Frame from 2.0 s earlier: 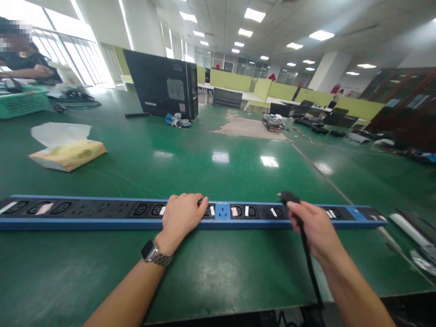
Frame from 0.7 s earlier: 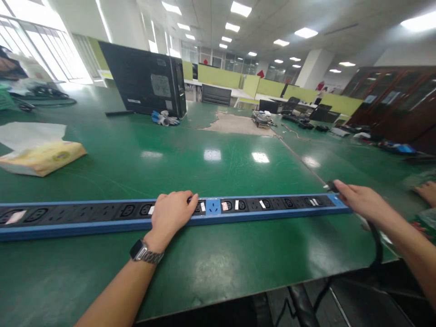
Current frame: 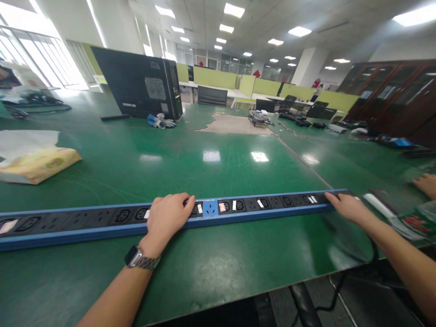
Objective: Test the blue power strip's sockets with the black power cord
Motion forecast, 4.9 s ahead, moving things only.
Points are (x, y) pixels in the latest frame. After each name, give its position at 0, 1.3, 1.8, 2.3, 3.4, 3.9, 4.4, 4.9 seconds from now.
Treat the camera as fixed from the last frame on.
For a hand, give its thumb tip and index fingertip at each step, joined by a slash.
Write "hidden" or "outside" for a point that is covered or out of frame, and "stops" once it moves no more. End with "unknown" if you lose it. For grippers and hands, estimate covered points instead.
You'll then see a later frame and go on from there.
black power cord with plug: (332, 195) (280, 194) (256, 202) (256, 203) (254, 204) (246, 178) (210, 209) (195, 180)
left hand: (194, 197)/(188, 207) (194, 197)/(188, 208) (193, 197)/(188, 208) (197, 200)/(196, 204) (262, 209)/(262, 219) (252, 181)/(257, 199) (215, 203)/(217, 222) (176, 181)/(187, 203)
right hand: (325, 194)/(332, 204) (280, 189)/(298, 211) (252, 196)/(265, 213) (250, 201)/(263, 212) (256, 184)/(262, 195) stops

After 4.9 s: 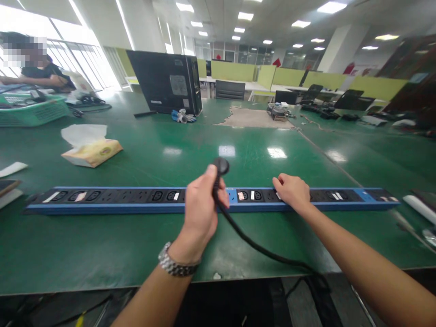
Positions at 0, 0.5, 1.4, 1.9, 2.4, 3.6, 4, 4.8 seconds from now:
black power cord with plug: (221, 167) (183, 197) (184, 186) (230, 196) (241, 193) (270, 195) (279, 189) (321, 194)
left hand: (205, 167)/(213, 187) (184, 193)/(181, 217) (189, 184)/(192, 202) (234, 192)/(232, 214) (245, 191)/(246, 212) (233, 193)/(228, 191) stops
right hand: (276, 180)/(280, 189) (276, 180)/(280, 190) (276, 180)/(280, 189) (276, 181)/(280, 189) (275, 179)/(280, 189) (267, 189)/(275, 192) (278, 181)/(284, 185) (317, 190)/(324, 194)

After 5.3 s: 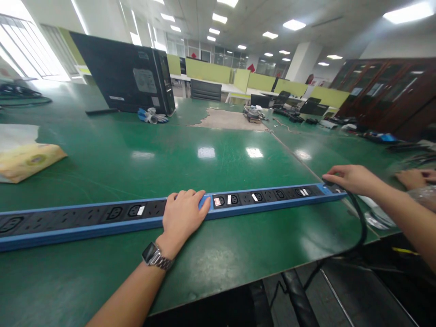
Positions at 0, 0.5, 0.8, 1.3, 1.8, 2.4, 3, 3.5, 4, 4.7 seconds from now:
black power cord with plug: (328, 179) (320, 188) (315, 185) (296, 190) (302, 179) (246, 196) (255, 190) (204, 202) (206, 201) (154, 207)
left hand: (210, 198)/(205, 195) (209, 198)/(206, 194) (210, 197)/(205, 195) (209, 198)/(206, 194) (209, 198)/(206, 195) (208, 197)/(206, 193) (269, 188)/(274, 203) (205, 199)/(210, 219) (212, 200)/(216, 220) (154, 203)/(153, 225)
right hand: (324, 178)/(329, 180) (316, 186)/(319, 188) (311, 182)/(314, 187) (291, 184)/(296, 188) (293, 177)/(298, 180) (243, 191)/(248, 194) unknown

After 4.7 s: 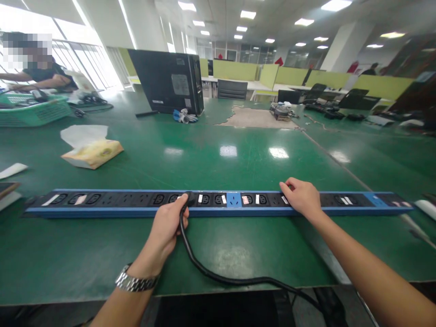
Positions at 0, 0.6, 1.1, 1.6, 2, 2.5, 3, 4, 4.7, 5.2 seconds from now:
black power cord with plug: (189, 198) (233, 198) (239, 196) (282, 196) (278, 196) (275, 198) (335, 197) (374, 195) (379, 186) (330, 198)
left hand: (189, 194)/(188, 214) (235, 192)/(234, 217) (244, 197)/(243, 220) (245, 192)/(245, 194) (236, 197)/(234, 191) stops
right hand: (281, 183)/(285, 191) (281, 183)/(285, 191) (281, 180)/(284, 189) (279, 195)/(279, 193) (275, 189)/(279, 194) (271, 195)/(276, 197) (329, 191)/(334, 194) (372, 194)/(368, 191) (373, 184)/(377, 184) (327, 194)/(329, 196)

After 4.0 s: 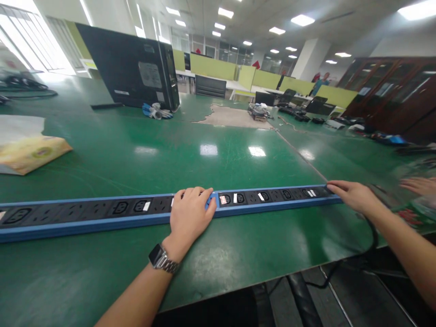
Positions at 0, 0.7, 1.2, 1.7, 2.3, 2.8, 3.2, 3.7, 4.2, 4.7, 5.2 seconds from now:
black power cord with plug: (332, 188) (335, 181) (299, 194) (257, 196) (252, 197) (253, 197) (328, 142) (209, 199) (215, 200) (210, 201) (211, 200)
left hand: (214, 199)/(213, 191) (214, 199)/(213, 192) (214, 199)/(214, 191) (214, 199)/(213, 192) (228, 219)/(230, 214) (266, 196)/(266, 209) (334, 156)/(326, 186) (216, 195)/(219, 218) (216, 200)/(213, 227) (217, 197)/(209, 221) (215, 197)/(219, 214)
right hand: (330, 187)/(328, 185) (331, 179)/(334, 179) (297, 190)/(298, 191) (256, 187)/(259, 192) (248, 192)/(253, 194) (259, 182)/(264, 191) unknown

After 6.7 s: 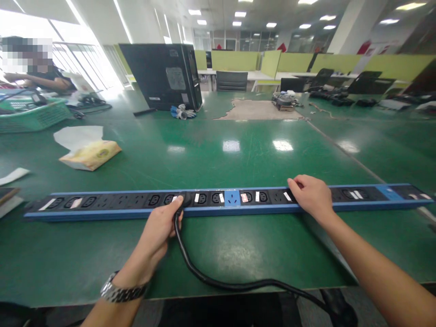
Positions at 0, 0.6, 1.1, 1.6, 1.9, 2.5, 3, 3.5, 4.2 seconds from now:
black power cord with plug: (185, 199) (228, 200) (233, 196) (283, 191) (282, 194) (280, 195) (341, 187) (342, 187) (282, 192)
left hand: (185, 194)/(181, 216) (226, 195)/(223, 223) (236, 194)/(226, 216) (292, 199)/(293, 216) (241, 191)/(238, 186) (236, 194)/(232, 190) stops
right hand: (289, 180)/(293, 189) (290, 179)/(293, 188) (290, 179)/(293, 189) (287, 177)/(282, 185) (279, 187)/(281, 192) (278, 185)/(281, 188) (336, 183)/(338, 186) (343, 184)/(343, 186) (279, 183)/(280, 190)

